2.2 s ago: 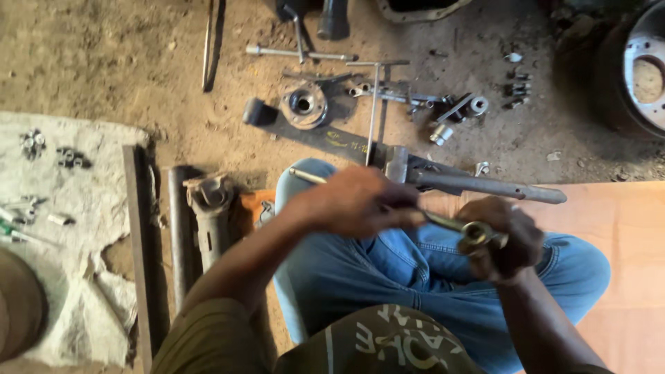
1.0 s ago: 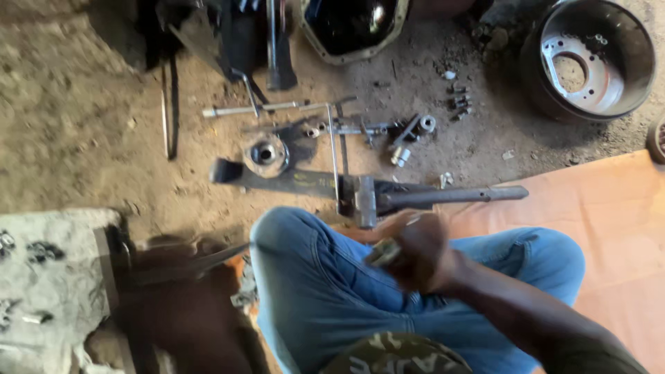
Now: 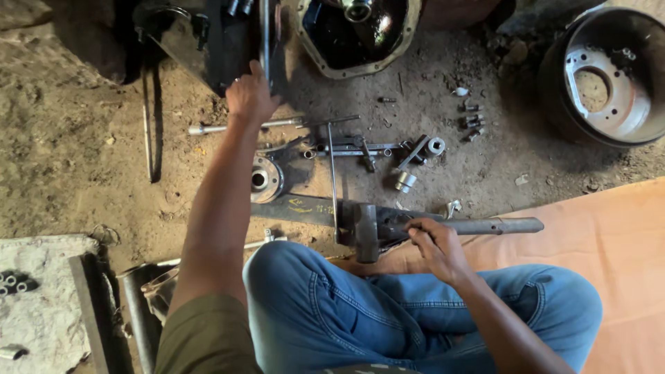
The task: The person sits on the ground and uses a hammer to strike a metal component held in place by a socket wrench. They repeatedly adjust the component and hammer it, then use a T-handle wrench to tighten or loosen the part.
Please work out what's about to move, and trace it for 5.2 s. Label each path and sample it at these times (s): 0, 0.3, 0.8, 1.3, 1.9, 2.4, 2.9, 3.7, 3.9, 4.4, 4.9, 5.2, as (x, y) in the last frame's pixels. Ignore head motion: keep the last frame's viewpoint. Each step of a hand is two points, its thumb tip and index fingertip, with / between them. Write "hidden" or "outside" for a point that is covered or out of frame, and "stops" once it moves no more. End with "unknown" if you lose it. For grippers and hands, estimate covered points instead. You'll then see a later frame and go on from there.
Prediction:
deep chrome socket: hidden hidden hidden hidden hidden hidden (419, 208) (448, 206) (458, 189) (432, 213) (415, 206) (419, 213)
red-handled pliers: (277, 26) (277, 26) (277, 26) (277, 26) (248, 46) (327, 179) (377, 227) (392, 253) (416, 264) (413, 258) (409, 255) (406, 255)
long steel lug wrench: (265, 36) (261, 36) (269, 28) (272, 15) (265, 16) (256, 134) stops
left hand: (278, 98)/(251, 69) (271, 83)/(257, 81) (273, 80)/(258, 79) (275, 56)/(267, 62) (257, 63)/(254, 62) (313, 159)/(318, 156) (367, 218)/(370, 208) (387, 249)/(390, 244) (388, 275)/(405, 255) (401, 269)/(408, 229) (396, 275)/(417, 237) (393, 278)/(401, 236)
right hand: (413, 233)/(408, 229) (415, 231)/(410, 228) (415, 226)/(410, 223) (416, 228)/(411, 224) (412, 226)/(407, 225) (373, 228)/(382, 192) (422, 187)/(417, 198) (448, 198)/(447, 183) (461, 195)/(474, 181) (422, 221)/(439, 209) (415, 219)/(428, 211) (412, 224)/(421, 212)

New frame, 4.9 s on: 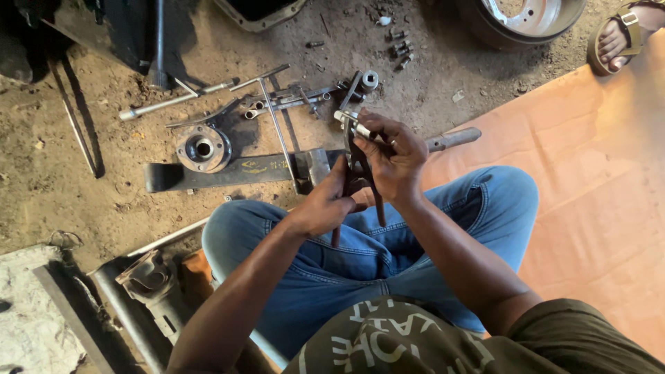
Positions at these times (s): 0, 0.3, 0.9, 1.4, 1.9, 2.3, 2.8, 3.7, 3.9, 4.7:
deep chrome socket: (355, 126) (361, 132) (357, 131) (348, 77) (412, 71) (334, 63) (360, 100) outside outside outside
red-handled pliers: (354, 168) (352, 170) (353, 173) (336, 121) (351, 116) (286, 91) (293, 108) outside outside outside
sledgehammer with metal handle: (379, 158) (379, 158) (379, 158) (379, 158) (379, 158) (379, 158) (379, 158) (369, 155) (372, 155) (355, 112)
left hand: (353, 200)/(365, 159) (351, 203)/(352, 165) (378, 203)/(365, 165) (343, 146)/(328, 117) (303, 190)/(264, 143) (306, 141)/(238, 98) (245, 114)/(239, 83) outside outside outside
right hand: (358, 139)/(368, 127) (356, 144)/(362, 129) (358, 148)/(362, 124) (321, 179)/(314, 156) (294, 163)/(321, 122) (287, 179)/(282, 124) (297, 190)/(272, 135) (356, 174)/(349, 148) (353, 174)/(352, 149) (347, 107)/(355, 96)

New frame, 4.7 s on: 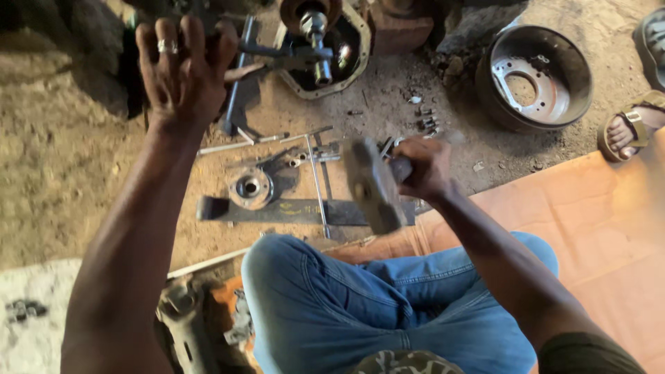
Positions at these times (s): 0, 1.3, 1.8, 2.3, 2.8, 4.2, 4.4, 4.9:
deep chrome socket: (321, 62) (326, 68) (327, 68) (331, 69) (333, 62) (329, 68) (326, 70) (335, 72)
red-handled pliers: (268, 60) (271, 64) (271, 63) (277, 61) (279, 53) (275, 59) (274, 62) (283, 65)
sledgehammer with metal handle: (395, 175) (367, 137) (382, 159) (371, 138) (375, 137) (372, 148) (366, 136) (397, 187)
left hand: (211, 52)/(212, 40) (220, 43)/(219, 36) (221, 50)/(224, 36) (222, 48)/(232, 29) (222, 42)/(228, 31) (215, 44)/(221, 35) (215, 43)/(218, 37) (239, 46)/(236, 40)
right hand: (389, 170)/(396, 161) (356, 133)/(369, 134) (379, 153)/(384, 148) (360, 140)/(374, 137) (372, 150)/(382, 147) (372, 143)/(379, 142) (367, 127)/(373, 132) (396, 127)/(405, 123)

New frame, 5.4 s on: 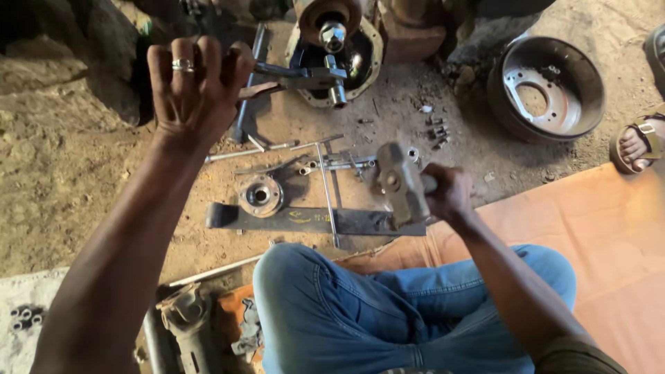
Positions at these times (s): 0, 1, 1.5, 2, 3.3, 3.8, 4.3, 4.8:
deep chrome socket: (336, 85) (339, 71) (343, 63) (342, 79) (344, 67) (344, 79) (335, 76) (331, 78)
red-handled pliers: (283, 78) (286, 62) (295, 48) (289, 71) (298, 49) (290, 68) (285, 61) (281, 65)
sledgehammer with metal handle: (422, 185) (377, 140) (380, 144) (388, 208) (382, 135) (394, 210) (388, 184) (387, 156)
left hand: (229, 64)/(229, 53) (228, 51)/(233, 36) (235, 52)/(246, 28) (235, 58)/(238, 46) (222, 38)/(222, 32) (233, 52)/(236, 41) (223, 46)/(226, 36) (221, 47)/(223, 39)
right hand: (413, 184)/(425, 180) (381, 137)/(383, 138) (382, 155)/(385, 148) (392, 219)/(400, 204) (377, 149)/(384, 146) (393, 219)/(397, 207) (383, 183)/(391, 175) (380, 156)/(389, 151)

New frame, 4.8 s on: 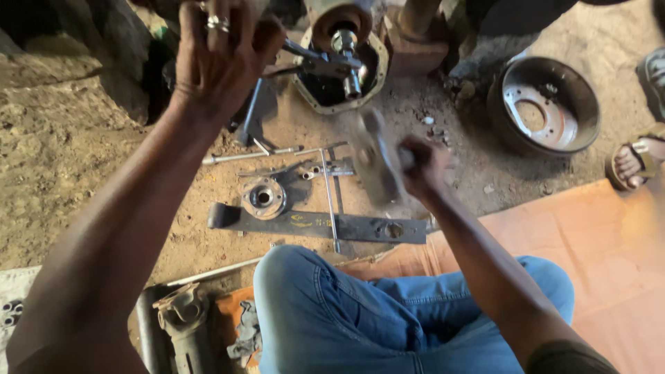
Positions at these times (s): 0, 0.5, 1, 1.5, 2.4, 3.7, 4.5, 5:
deep chrome socket: (351, 77) (343, 72) (357, 81) (354, 79) (348, 72) (351, 79) (356, 96) (354, 87)
red-handled pliers: (303, 61) (295, 57) (308, 66) (308, 61) (299, 53) (303, 61) (306, 79) (307, 68)
sledgehammer with metal handle: (397, 158) (358, 150) (400, 216) (395, 183) (377, 164) (397, 160) (398, 211) (403, 206)
left hand: (247, 39)/(251, 31) (266, 63)/(264, 22) (253, 46)/(255, 40) (250, 36)/(250, 34) (252, 47)/(268, 24) (248, 34)/(255, 26) (260, 63)/(271, 44) (246, 42)/(250, 43)
right hand: (390, 157)/(399, 153) (366, 166)/(373, 159) (399, 225)/(407, 217) (396, 182)/(400, 172) (380, 178)/(388, 173) (392, 159)/(404, 156) (397, 215)/(401, 212) (400, 201)/(406, 191)

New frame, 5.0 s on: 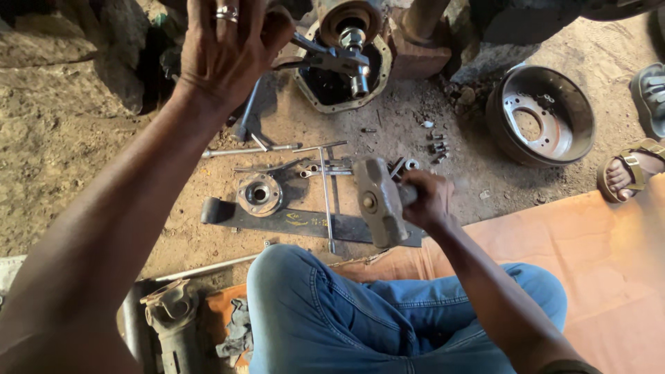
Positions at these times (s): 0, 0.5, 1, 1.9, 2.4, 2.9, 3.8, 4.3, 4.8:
deep chrome socket: (357, 76) (352, 74) (330, 58) (357, 76) (355, 74) (364, 66) (355, 72) (352, 63) hidden
red-handled pliers: (312, 55) (305, 54) (284, 35) (308, 54) (307, 52) (320, 41) (305, 50) (304, 42) hidden
sledgehammer with metal handle: (400, 197) (409, 175) (381, 141) (403, 195) (388, 148) (386, 142) (397, 174) (477, 175) (380, 191)
left hand: (252, 25)/(256, 26) (244, 36)/(266, 12) (267, 55)/(290, 21) (249, 31)/(257, 19) (246, 28)/(257, 16) (265, 55)/(284, 28) (244, 29)/(257, 9) (241, 36)/(263, 10) unknown
right hand: (397, 193)/(404, 183) (411, 162)/(417, 160) (387, 153)/(393, 151) (407, 196)/(407, 183) (385, 154)/(395, 149) (386, 157)/(388, 150) (397, 170)/(403, 165) (393, 164)/(406, 159) (381, 195)/(390, 186)

